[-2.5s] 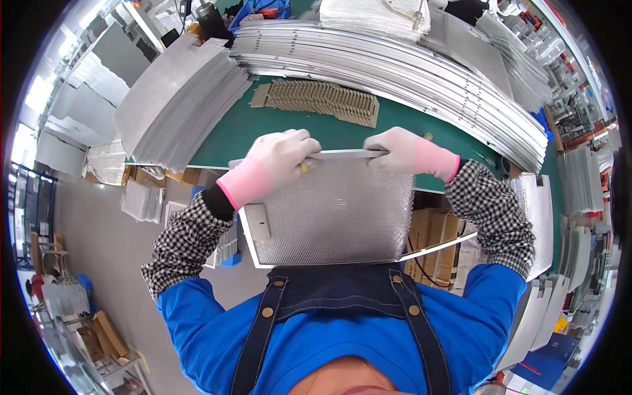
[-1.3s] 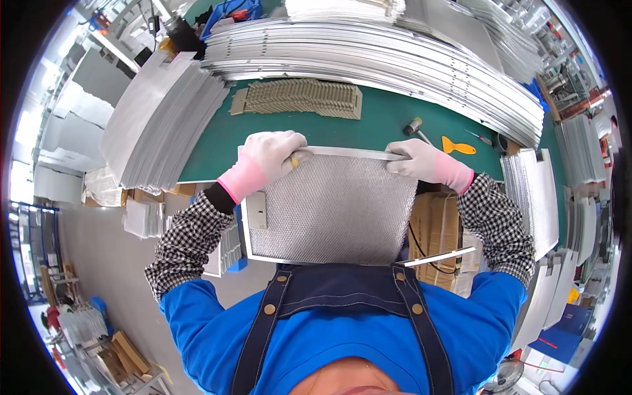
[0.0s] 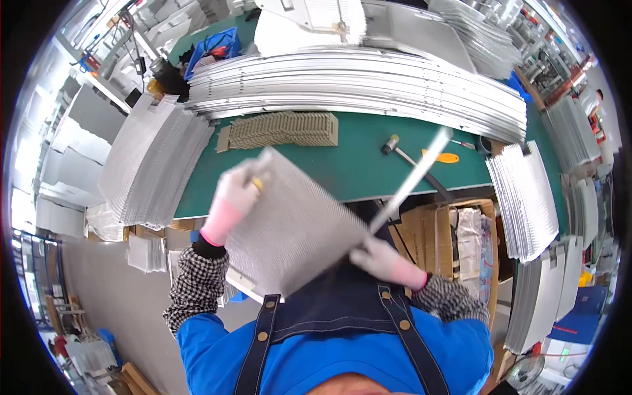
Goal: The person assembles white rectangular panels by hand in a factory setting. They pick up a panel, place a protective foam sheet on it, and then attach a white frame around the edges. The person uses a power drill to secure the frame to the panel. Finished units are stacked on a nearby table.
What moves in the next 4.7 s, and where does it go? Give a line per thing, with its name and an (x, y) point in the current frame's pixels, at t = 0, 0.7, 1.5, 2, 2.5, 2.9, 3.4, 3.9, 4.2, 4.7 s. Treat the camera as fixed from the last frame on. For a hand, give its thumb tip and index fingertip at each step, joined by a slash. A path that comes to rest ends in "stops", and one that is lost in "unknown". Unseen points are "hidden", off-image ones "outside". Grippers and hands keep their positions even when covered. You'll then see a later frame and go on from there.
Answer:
framed metal mesh filter panel: (288, 225) (342, 208) (326, 211) (346, 208) (356, 215) (353, 227) (337, 216) (346, 219) (278, 162) (237, 146)
small mallet with black handle: (415, 166) (415, 166) (415, 166) (415, 166) (415, 166) (415, 166) (415, 166) (415, 166) (415, 166) (379, 146)
left hand: (268, 173)/(266, 165) (273, 173)/(269, 162) (311, 169)/(304, 157) (309, 167)/(307, 146) (337, 177)/(325, 148) (320, 220)/(327, 198) (293, 177)/(282, 164) (288, 163)/(299, 160) (307, 95)/(306, 82) (339, 118)/(317, 92)
right hand: (350, 251)/(349, 229) (396, 141)/(396, 134) (360, 161)/(357, 150) (343, 166)/(341, 155) (369, 181)/(353, 164) (379, 200)/(355, 189) (317, 181)/(306, 154) (329, 183)/(316, 154) (385, 116)/(386, 99) (410, 113)/(394, 123)

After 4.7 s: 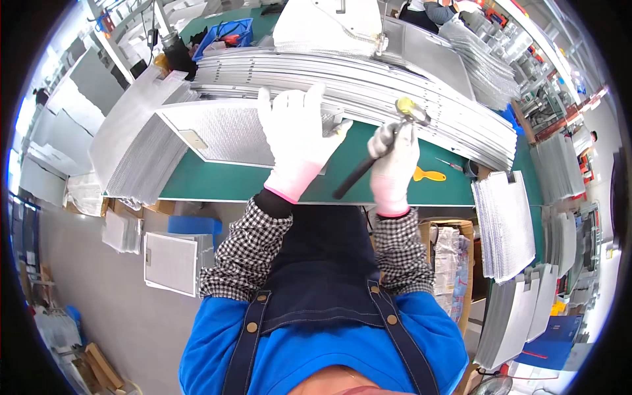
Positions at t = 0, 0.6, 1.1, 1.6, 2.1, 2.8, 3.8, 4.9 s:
framed metal mesh filter panel: (242, 131) (244, 131) (245, 131) (251, 132) (258, 128) (259, 126) (278, 186) (338, 220)
small mallet with black handle: (377, 153) (378, 95) (406, 164) (404, 170) stops
orange power screwdriver with grey screw feeder: hidden hidden hidden outside (399, 9) (437, 2) (409, 34) (365, 22)
left hand: (344, 122)/(329, 94) (340, 117)/(322, 104) (341, 127)/(329, 113) (351, 123)/(340, 113) (354, 130)/(353, 111) (353, 134)/(351, 127) (191, 153)/(197, 142) (306, 193)/(308, 170)
right hand: (411, 128)/(394, 134) (373, 108)/(359, 85) (395, 156)/(395, 143) outside outside (342, 15)/outside outside (328, 60)/(311, 50)

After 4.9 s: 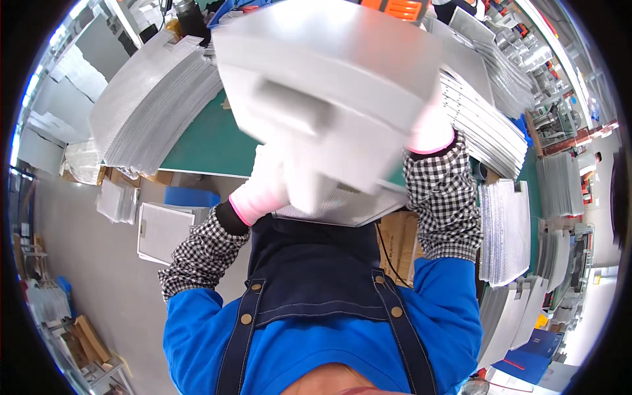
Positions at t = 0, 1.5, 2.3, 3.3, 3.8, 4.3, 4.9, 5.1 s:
framed metal mesh filter panel: (346, 205) (106, 231) (164, 233) stops
orange power screwdriver with grey screw feeder: (395, 10) hidden hidden outside stops
notched metal mesh sheet stack: hidden hidden hidden (140, 79) (215, 55) (329, 170) (323, 178) (327, 173)
notched metal mesh sheet: hidden hidden hidden hidden (508, 77) (332, 186) hidden hidden
left hand: (319, 175)/(324, 151) (101, 280)/(105, 276) (146, 257)/(144, 263) unknown
right hand: (373, 40)/(353, 26) (485, 95)/(487, 90) (527, 93)/(529, 89) (509, 88)/(532, 88) (516, 132)/(521, 124) (383, 196)/(377, 179) (428, 50)/(432, 40) (395, 20)/(405, 15)

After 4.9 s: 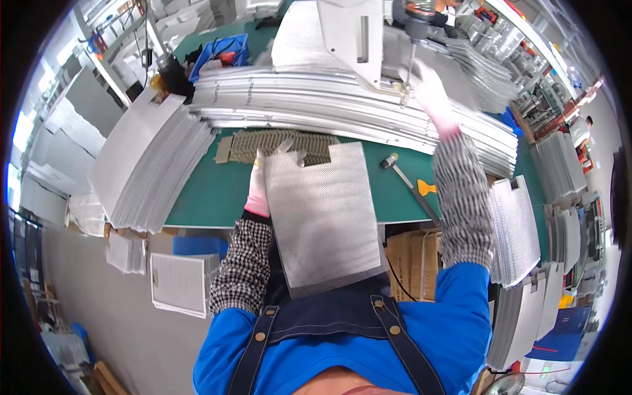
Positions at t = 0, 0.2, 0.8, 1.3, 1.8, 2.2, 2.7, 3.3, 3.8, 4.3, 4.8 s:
notched metal mesh sheet stack: (324, 215) (327, 210) (339, 205) (338, 212) (330, 213) (328, 220) (329, 216) (314, 212) (318, 216) (327, 216) (310, 210)
notched metal mesh sheet: (311, 39) (311, 39) (311, 39) (379, 55) (388, 55) (327, 208) hidden hidden hidden hidden hidden
notched metal mesh sheet: hidden hidden hidden hidden hidden (430, 73) (430, 73) (430, 73) (425, 136) (333, 226) hidden
left hand: (258, 148)/(294, 142) (262, 147)/(296, 142) (275, 140)/(310, 136) (270, 145)/(303, 141) (263, 147)/(298, 144) (255, 147)/(293, 145) (254, 149)/(295, 145) (252, 150)/(288, 147) (254, 150)/(287, 147) (250, 149)/(289, 141) (247, 148)/(284, 140)
right hand: (403, 73)/(405, 61) (367, 46)/(376, 37) (393, 18)/(395, 11) (424, 83)/(432, 73) (400, 89)/(399, 80) (373, 221)/(366, 210) (376, 229)/(369, 220) (462, 105)/(480, 96) (457, 178)/(458, 166) (378, 226)/(373, 214) (473, 214)/(477, 205)

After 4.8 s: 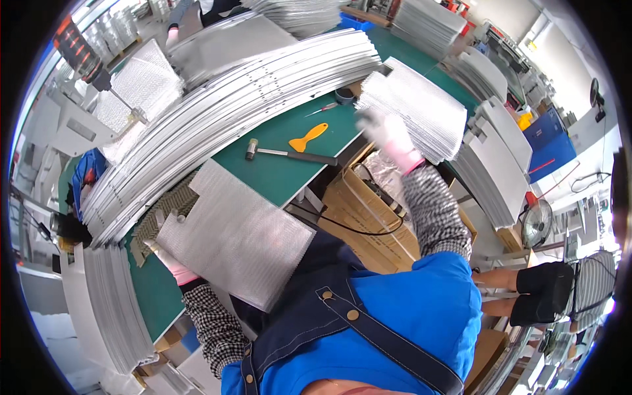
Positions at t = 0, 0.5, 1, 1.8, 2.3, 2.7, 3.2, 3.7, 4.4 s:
notched metal mesh sheet stack: (237, 237) (236, 237) (237, 236) (219, 234) (208, 237) (240, 278) (243, 302) (249, 264) (254, 256)
notched metal mesh sheet: (420, 104) (414, 100) (347, 112) hidden hidden hidden hidden hidden hidden
small olive-grey latch plate: hidden hidden hidden hidden hidden hidden hidden (232, 87) (217, 176)
left hand: (143, 241)/(162, 210) (144, 238)/(166, 208) (145, 240)/(168, 209) (129, 253)/(148, 204) (110, 277)/(125, 212) (183, 311)/(220, 233) (182, 316)/(208, 236) (173, 259)/(201, 202) (168, 242)/(201, 202)
right hand: (361, 127)/(359, 116) (415, 106)/(418, 94) (402, 99)/(406, 81) (261, 190)/(249, 162) (272, 219)/(267, 206) (319, 227)/(303, 220) (226, 179)/(219, 166) (239, 117)/(236, 107) (226, 169)/(223, 173)

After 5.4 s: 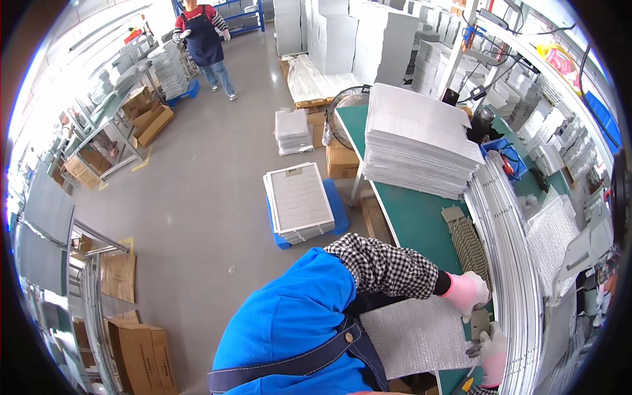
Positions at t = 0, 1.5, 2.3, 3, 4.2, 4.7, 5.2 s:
notched metal mesh sheet stack: (415, 336) (420, 340) (423, 331) (423, 330) (427, 334) (426, 348) (428, 346)
small olive-grey latch plate: (480, 324) (466, 339) (467, 315) (466, 310) (469, 318) (462, 345) (465, 340)
long aluminium frame strip: hidden hidden hidden hidden (532, 324) (469, 297) (481, 269)
left hand: (462, 322)/(470, 307) (448, 333)/(466, 330) (463, 296)/(470, 292) (461, 281)/(465, 278) (468, 278)/(469, 278) (459, 304)/(458, 306) (458, 301)/(463, 298)
right hand: (483, 334)/(482, 329) (468, 349)/(473, 345) (469, 325)/(475, 306) (503, 355)/(519, 346) (509, 391)/(518, 387) (476, 331)/(482, 324) (491, 327)/(496, 319)

